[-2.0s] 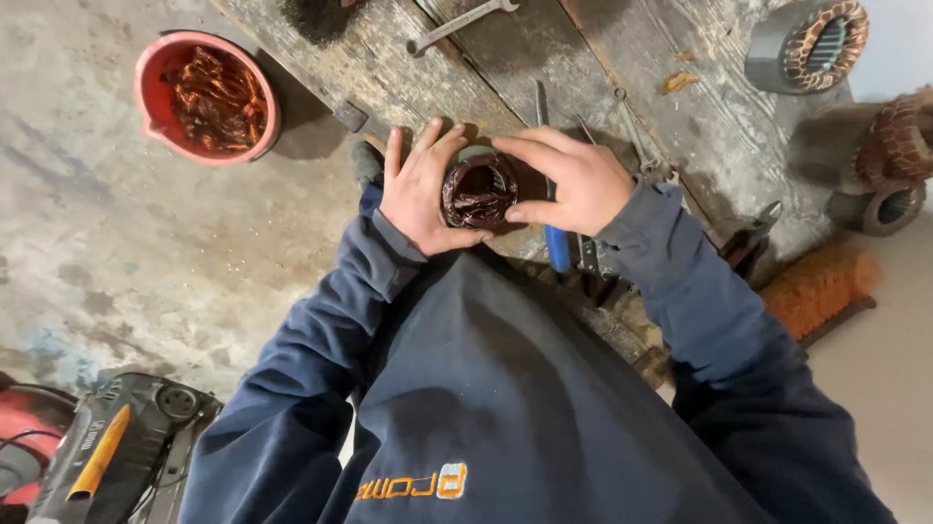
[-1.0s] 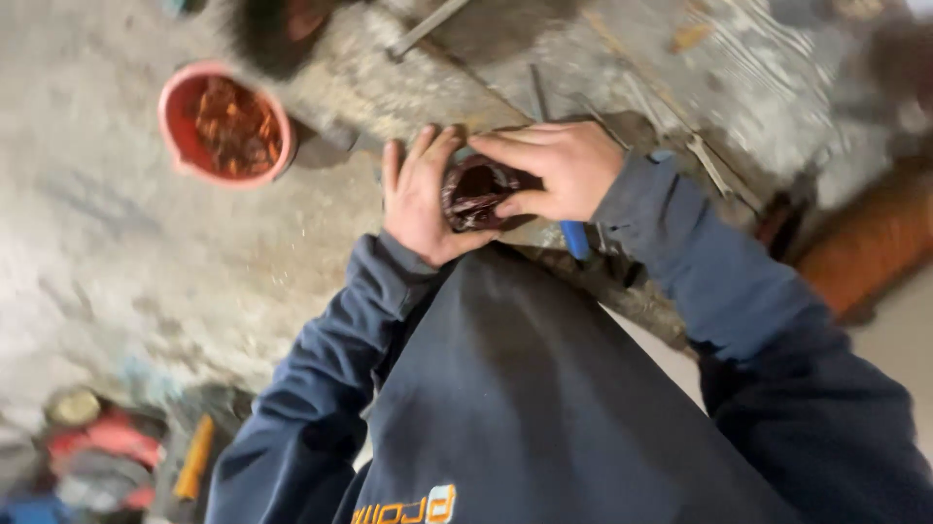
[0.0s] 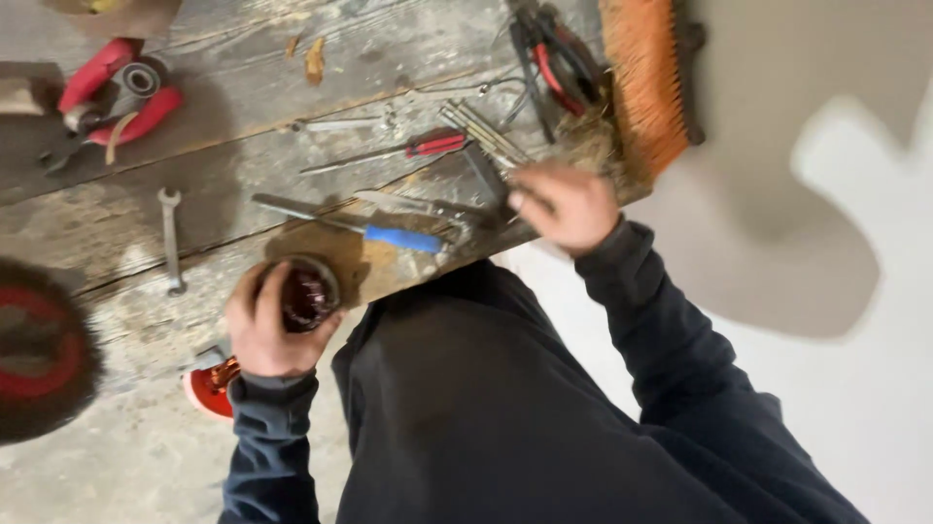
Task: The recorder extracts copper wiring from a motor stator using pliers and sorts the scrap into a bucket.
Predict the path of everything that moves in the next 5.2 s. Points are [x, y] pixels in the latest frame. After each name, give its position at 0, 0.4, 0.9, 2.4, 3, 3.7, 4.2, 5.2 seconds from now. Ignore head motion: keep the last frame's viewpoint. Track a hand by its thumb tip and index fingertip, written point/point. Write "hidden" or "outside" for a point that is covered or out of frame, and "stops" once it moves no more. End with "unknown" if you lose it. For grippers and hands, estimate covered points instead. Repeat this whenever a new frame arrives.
small motor stator with dark copper windings: [303, 294] [308, 290] [311, 297] [298, 313] [294, 314] [302, 308] [299, 303] [300, 296]
red and black cutting pliers: [555, 61] [536, 36] hidden [395, 310] [380, 328] [369, 331] [392, 304] [309, 369]
left hand: [340, 316]/[291, 268] [349, 296]/[265, 268] [335, 334]/[285, 258] [337, 322]/[261, 286] [335, 323]/[260, 289] [341, 326]/[258, 284] [335, 319]/[253, 280] [317, 321]/[264, 262]
right hand: [514, 198]/[515, 175] [545, 71]/[565, 41] unknown

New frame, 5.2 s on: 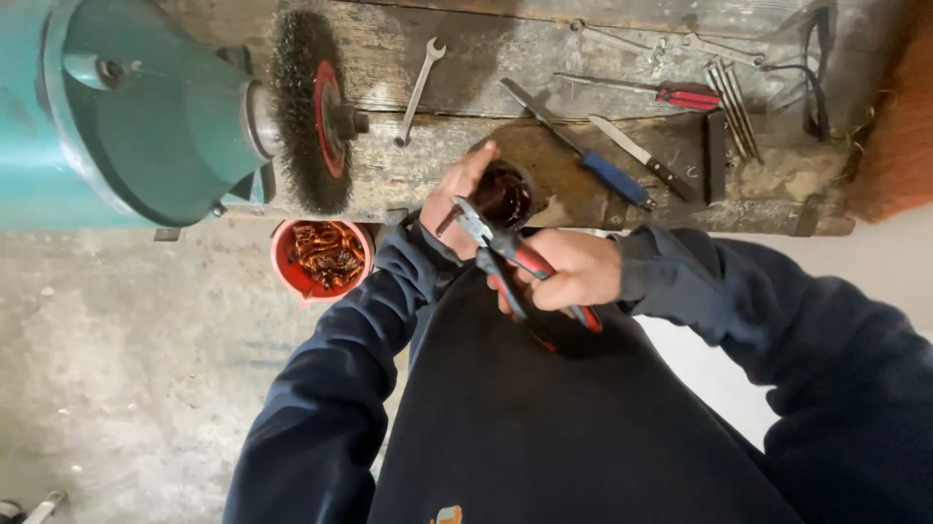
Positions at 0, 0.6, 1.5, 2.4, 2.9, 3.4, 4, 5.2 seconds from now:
small motor stator with dark copper windings: [500, 194] [499, 177] [500, 192] [494, 193] [487, 191] [478, 199] [472, 202] [483, 213]
red and black cutting pliers: [510, 261] [578, 274] [661, 177] [560, 170] [571, 180] [561, 218] [547, 254] [539, 259]
left hand: [500, 223]/[487, 147] [508, 217]/[511, 123] [508, 185]/[493, 150] [488, 157]/[476, 139] [495, 168]/[487, 161] [492, 179]/[484, 171] [475, 157]/[475, 158] [481, 176]/[494, 182]
right hand: [539, 302]/[499, 292] [624, 346]/[531, 286] [672, 204]/[630, 139] [597, 161]/[562, 127] [607, 196]/[569, 168] [591, 238]/[581, 217] [564, 279]/[565, 255] [551, 294]/[532, 244]

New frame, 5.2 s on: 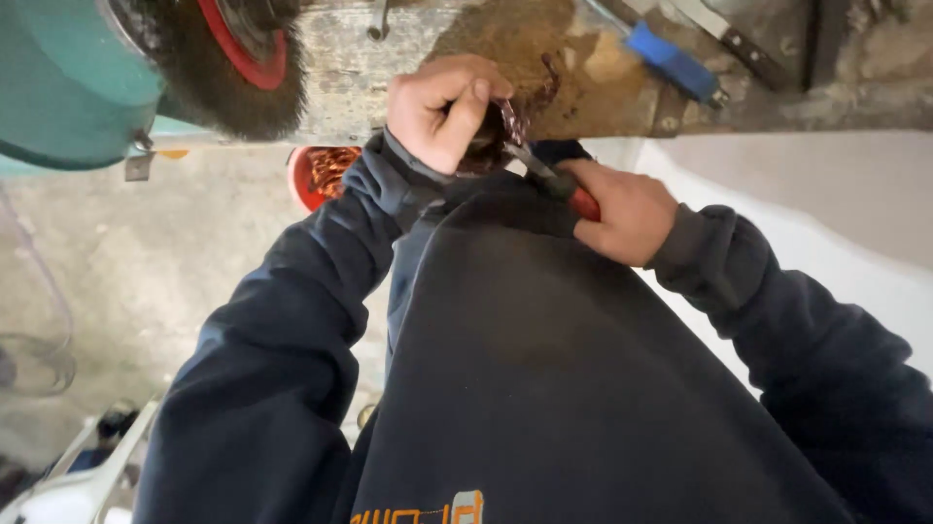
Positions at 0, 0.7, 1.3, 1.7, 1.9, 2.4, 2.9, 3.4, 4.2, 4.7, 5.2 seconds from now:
small motor stator with dark copper windings: [487, 134] [486, 140] [484, 144] [486, 135] [500, 120] [449, 112] [454, 93] [462, 118] [480, 138] [480, 132] [476, 140]
red and black cutting pliers: [566, 188] [549, 194] [549, 198] [563, 179] [562, 183] [546, 207] [531, 197] [534, 212] [520, 197] [527, 189] [520, 183]
left hand: [481, 82]/[501, 88] [477, 76]/[493, 84] [472, 84]/[487, 92] [479, 79]/[485, 71] [483, 76]/[490, 62] [473, 106]/[465, 90] [470, 95]/[466, 71] [475, 106]/[469, 95] [482, 72]/[470, 81] stops
right hand: [579, 231]/[557, 169] [583, 218]/[597, 167] [573, 229]/[585, 157] [584, 209]/[600, 153] [577, 218]/[589, 168] [559, 239]/[558, 197] [550, 224]/[513, 202] [547, 256]/[512, 213] [544, 227]/[562, 159] [540, 238]/[553, 149] [548, 207]/[560, 151]

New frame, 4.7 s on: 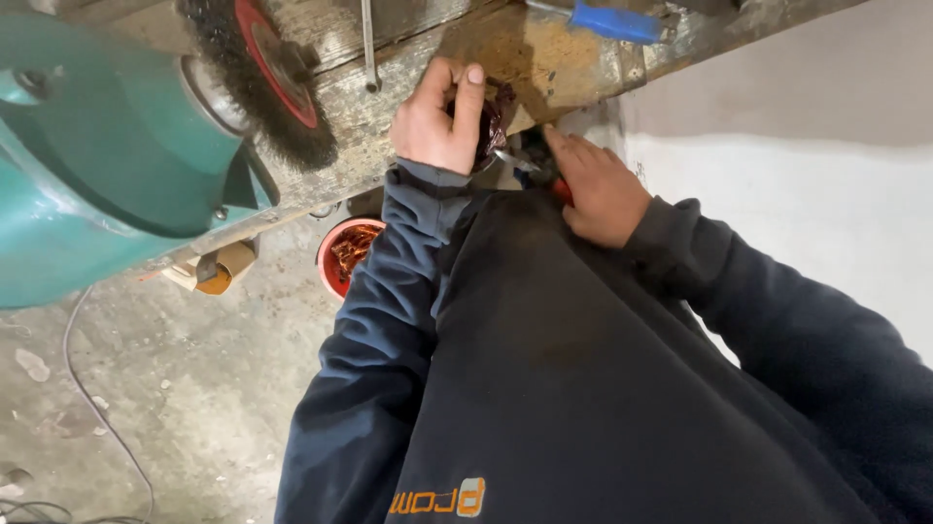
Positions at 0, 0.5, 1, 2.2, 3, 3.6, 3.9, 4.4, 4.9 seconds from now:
small motor stator with dark copper windings: [488, 124] [485, 134] [479, 124] [483, 132] [481, 119] [466, 106] [466, 106] [482, 116] [462, 122]
red and black cutting pliers: [542, 169] [535, 161] [547, 182] [550, 182] [554, 148] [549, 166] [542, 160] [552, 176] [503, 187]
left hand: [473, 70]/[467, 84] [471, 75]/[463, 88] [466, 86]/[463, 94] [456, 95]/[456, 108] [482, 97]/[462, 95] [476, 98]/[456, 79] [478, 103]/[461, 87] [498, 113]/[484, 93] [440, 162]/[427, 151]
right hand: [570, 208]/[552, 126] [567, 174]/[559, 120] [566, 204]/[538, 178] [573, 217]/[536, 177] [579, 160]/[572, 122] [574, 190]/[541, 186] [580, 190]/[537, 194] [585, 214]/[537, 203] [533, 226]/[495, 206]

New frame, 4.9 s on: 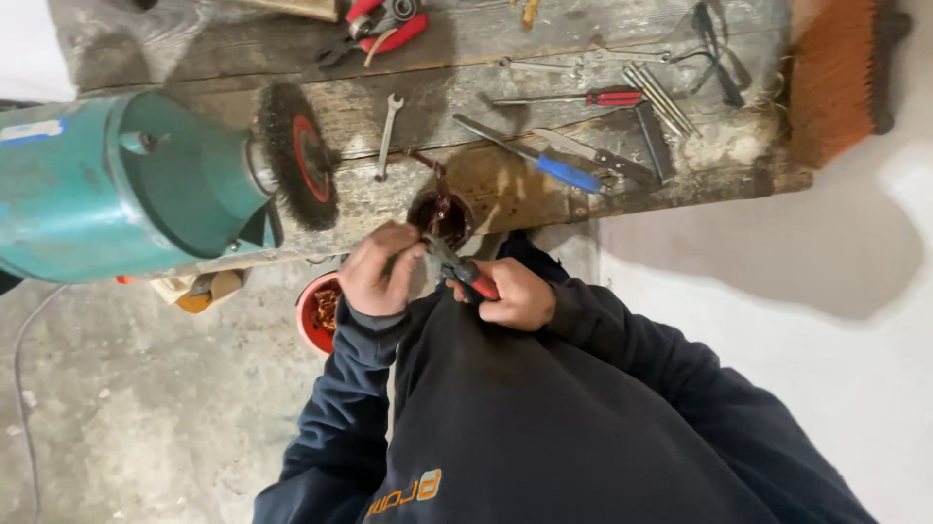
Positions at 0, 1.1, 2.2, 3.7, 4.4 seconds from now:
small motor stator with dark copper windings: [442, 220] [442, 220] [441, 224] [465, 205] [464, 208]
red and black cutting pliers: [466, 274] [525, 267] [541, 125] [586, 146] [520, 127]
left hand: [418, 245]/[409, 236] [405, 180]/[408, 174] [475, 253]/[409, 208] [487, 225]/[461, 169] [484, 252]/[431, 174]
right hand: [483, 309]/[457, 287] [538, 307]/[515, 271] [559, 159]/[544, 129] [595, 178]/[580, 137] [521, 155]/[520, 110]

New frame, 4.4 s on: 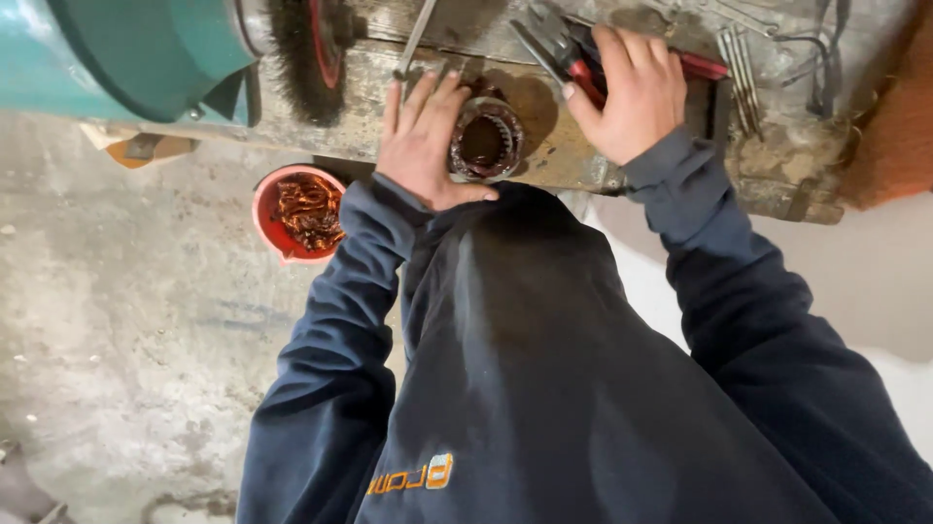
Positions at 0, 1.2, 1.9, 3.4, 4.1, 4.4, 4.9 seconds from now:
small motor stator with dark copper windings: [485, 140] [454, 148] [464, 159] [480, 117] [482, 131] [486, 139] [476, 141]
left hand: [492, 197]/[458, 85] [479, 158]/[451, 86] [482, 179]/[442, 88] [492, 146]/[465, 94] [486, 135]/[469, 93] [480, 143]/[463, 98] [469, 183]/[443, 126]
right hand: [572, 94]/[591, 36] [426, 142]/[450, 114] [440, 141]/[457, 100] [492, 153]/[478, 82] [487, 133]/[482, 85] [498, 153]/[498, 103] [483, 192]/[495, 148]

